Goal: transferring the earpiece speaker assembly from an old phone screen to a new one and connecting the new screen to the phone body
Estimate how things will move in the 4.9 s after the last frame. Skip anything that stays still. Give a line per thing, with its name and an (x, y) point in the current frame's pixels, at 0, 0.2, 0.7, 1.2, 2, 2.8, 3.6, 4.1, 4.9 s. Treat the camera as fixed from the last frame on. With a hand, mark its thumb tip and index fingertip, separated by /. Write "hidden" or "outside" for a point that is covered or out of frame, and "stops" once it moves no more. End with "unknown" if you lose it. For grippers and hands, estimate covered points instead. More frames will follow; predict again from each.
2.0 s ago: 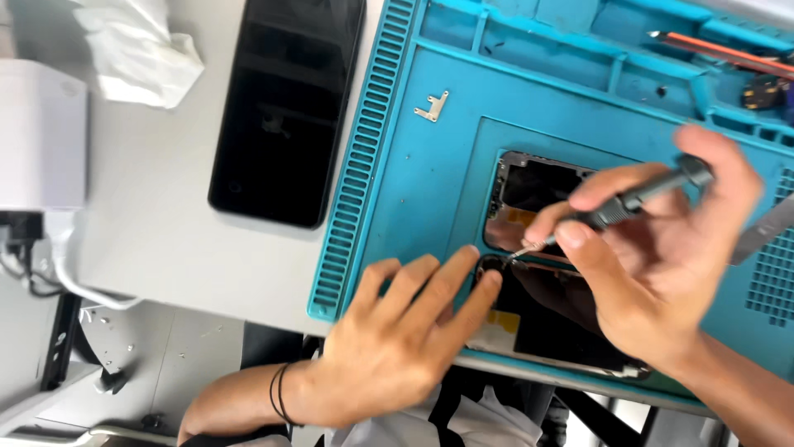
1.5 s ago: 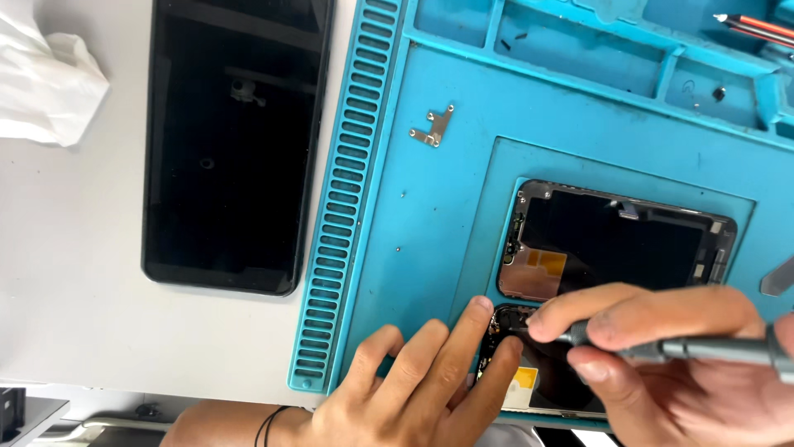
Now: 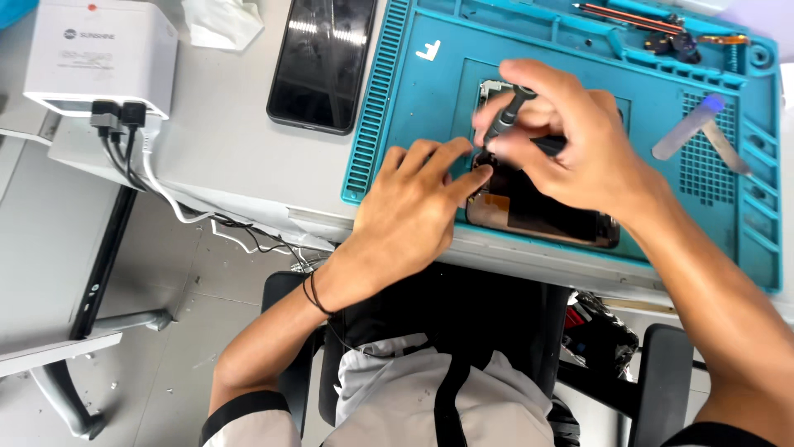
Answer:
dark gray precision screwdriver: (504, 122) (514, 129) (515, 128) (522, 130) (530, 128) (533, 129) (537, 128) (694, 7) outside
left hand: (442, 196)/(484, 169) (445, 193)/(487, 164) (446, 187)/(480, 171) (442, 191)/(479, 177) (449, 190)/(482, 181) (447, 191)/(479, 186) (448, 188)/(484, 163) stops
right hand: (499, 139)/(505, 63) (489, 146)/(508, 64) (495, 150)/(497, 88) (486, 146)/(494, 87) (495, 145)/(496, 81) (492, 146)/(494, 92) (496, 142)/(495, 84) (584, 46)/outside outside

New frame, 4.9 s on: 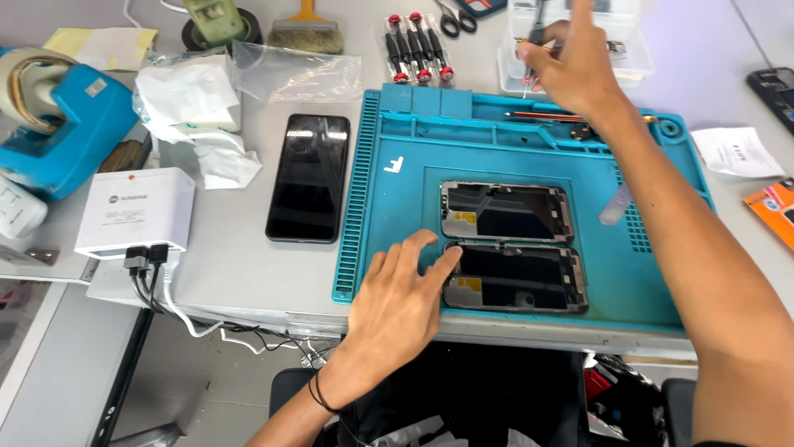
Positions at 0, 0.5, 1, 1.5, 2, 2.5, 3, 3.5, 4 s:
dark gray precision screwdriver: (535, 40) (431, 19) (656, 52) (650, 77) (646, 84) (642, 92) stops
new phone screen with pink tab: (515, 277) (515, 277) (515, 277) (515, 277) (515, 277) (515, 277) (510, 277) (513, 276) (540, 258)
left hand: (423, 278)/(453, 256) (422, 273)/(448, 251) (425, 274)/(454, 249) (432, 275)/(453, 248) (426, 273)/(462, 246) (428, 278)/(456, 234) (410, 307)/(417, 283) (469, 344)/(440, 287) (488, 322)/(441, 255)
right hand: (522, 44)/outside (433, 31)/(437, 18) (667, 50)/(677, 39) (641, 66)/(647, 66) unknown

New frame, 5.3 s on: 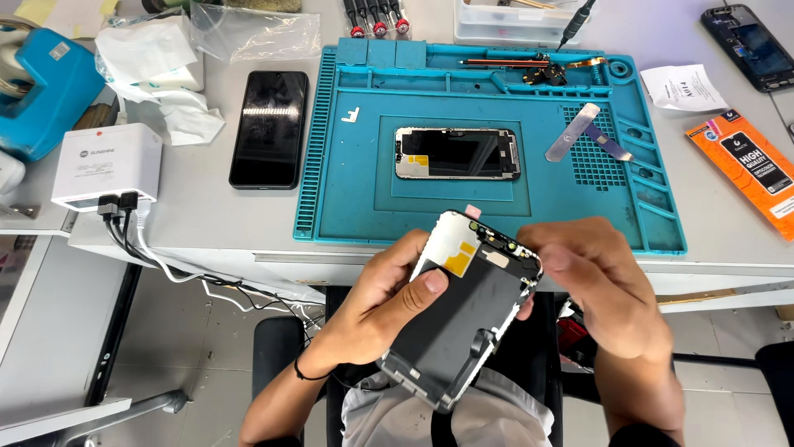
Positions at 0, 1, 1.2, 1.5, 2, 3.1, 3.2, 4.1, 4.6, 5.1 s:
new phone screen with pink tab: (459, 308) (483, 360) (453, 361) (421, 355) (407, 379) (408, 381) (404, 378) (399, 385) (402, 383) (451, 368)
left hand: (440, 275)/(452, 268) (460, 344)/(456, 331) (463, 329)/(470, 286) (444, 292)/(456, 273) (453, 308)/(481, 276) (444, 309)/(468, 274) (439, 298)/(458, 289) (438, 300)/(460, 292) (437, 299)/(461, 292) (426, 318)/(448, 273)
right hand: (548, 249)/(534, 302) (504, 309)/(550, 310) (475, 305)/(527, 323) (520, 297)/(488, 272) (501, 321)/(494, 327) (484, 297)/(475, 326) (479, 304)/(474, 319) (463, 307)/(463, 310) (464, 306)/(453, 301) (459, 296)/(461, 291)

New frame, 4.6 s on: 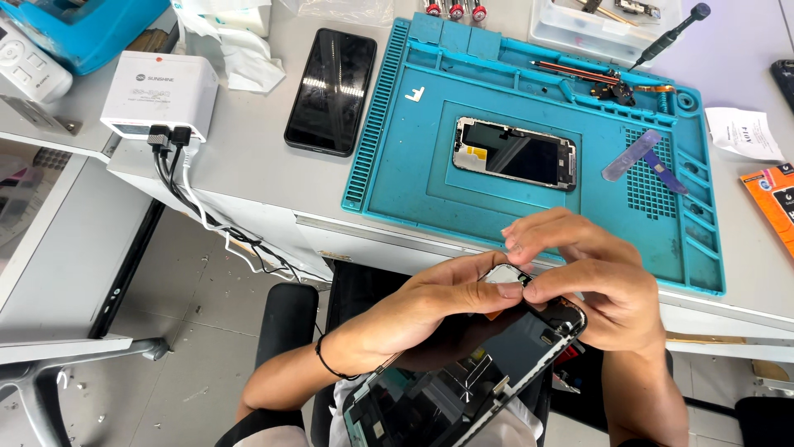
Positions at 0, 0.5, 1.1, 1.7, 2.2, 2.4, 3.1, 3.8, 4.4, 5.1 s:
new phone screen with pink tab: (462, 369) (515, 363) (524, 347) (428, 200) (306, 116) (303, 101) (325, 122) (350, 140) (300, 117) (282, 117)
old phone screen: (515, 154) (515, 154) (515, 154) (515, 154) (515, 153) (514, 154) (749, 83) (715, 23) (719, 35) (719, 51)
open phone body with battery: (785, 82) (785, 82) (785, 82) (785, 82) (785, 82) (785, 82) (785, 82) (785, 82) (785, 82) outside
left hand: (517, 291)/(533, 289) (500, 308)/(519, 267) (488, 310)/(507, 226) (406, 200)/(385, 120) (301, 136)/(256, 50) (302, 136)/(261, 65) (334, 173)/(262, 86) (335, 180)/(290, 123) (328, 149)/(282, 132) (329, 125)/(301, 130)
right hand: (540, 303)/(528, 296) (532, 293)/(534, 288) (535, 255)/(519, 254) (575, 188)/(573, 151) (529, 185)/(544, 118) (530, 186)/(538, 123) (717, 141)/(767, 70) (688, 39)/(767, 23) (689, 40)/(744, 28) outside

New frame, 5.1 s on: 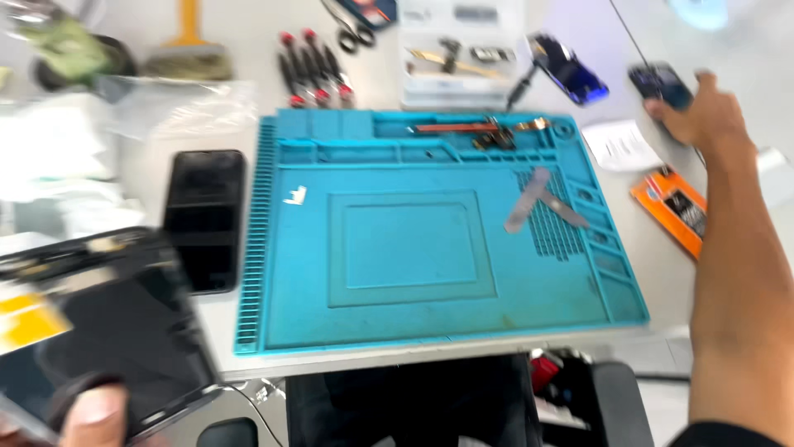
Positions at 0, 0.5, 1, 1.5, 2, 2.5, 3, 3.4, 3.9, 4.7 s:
new phone screen with pink tab: (87, 341) (102, 366) (82, 436) (32, 439) outside (57, 430) (137, 409) (336, 333) (444, 231) (446, 226)
open phone body with battery: (667, 94) (769, 142) (484, 276) (418, 285) (431, 272) (440, 294) (421, 294) (421, 294) (423, 287) (423, 287)
left hand: (154, 327)/(127, 334) outside/(10, 430) outside outside outside outside outside (308, 362)/(287, 343) (429, 225)/(432, 207) (420, 231)/(418, 233)
right hand: (647, 101)/(700, 75) (789, 92)/(786, 95) (529, 242)/(518, 208) (467, 252)/(459, 227) (454, 273)/(481, 232) (487, 303)/(487, 217) (475, 320)/(468, 231) (468, 321)/(464, 232) (471, 310)/(483, 243) (477, 272)/(461, 252)

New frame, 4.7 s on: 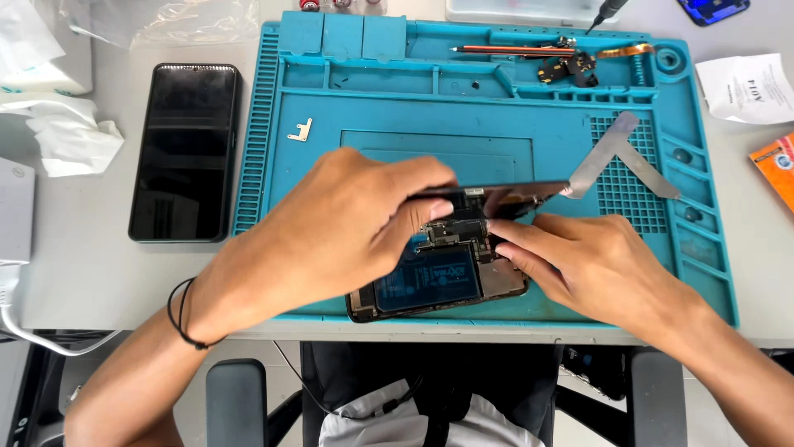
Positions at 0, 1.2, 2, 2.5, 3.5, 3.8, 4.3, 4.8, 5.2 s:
new phone screen with pink tab: (478, 199) (462, 206) (463, 207) (458, 199) (466, 208) (469, 207) (464, 206) (452, 213) (454, 217)
left hand: (441, 202)/(438, 203) (431, 231)/(418, 226) (432, 231)/(425, 225) (427, 223)/(413, 223) (386, 228)/(433, 216) (391, 228)/(426, 226) (385, 213)/(416, 222) (364, 227)/(400, 229) (365, 227)/(399, 235)
right hand: (511, 252)/(494, 225) (529, 239)/(501, 232) (539, 231)/(490, 227) (556, 212)/(493, 228) (540, 221)/(497, 230) (538, 227)/(495, 232) (520, 238)/(487, 229) (495, 246)/(444, 234) (490, 250)/(439, 235)

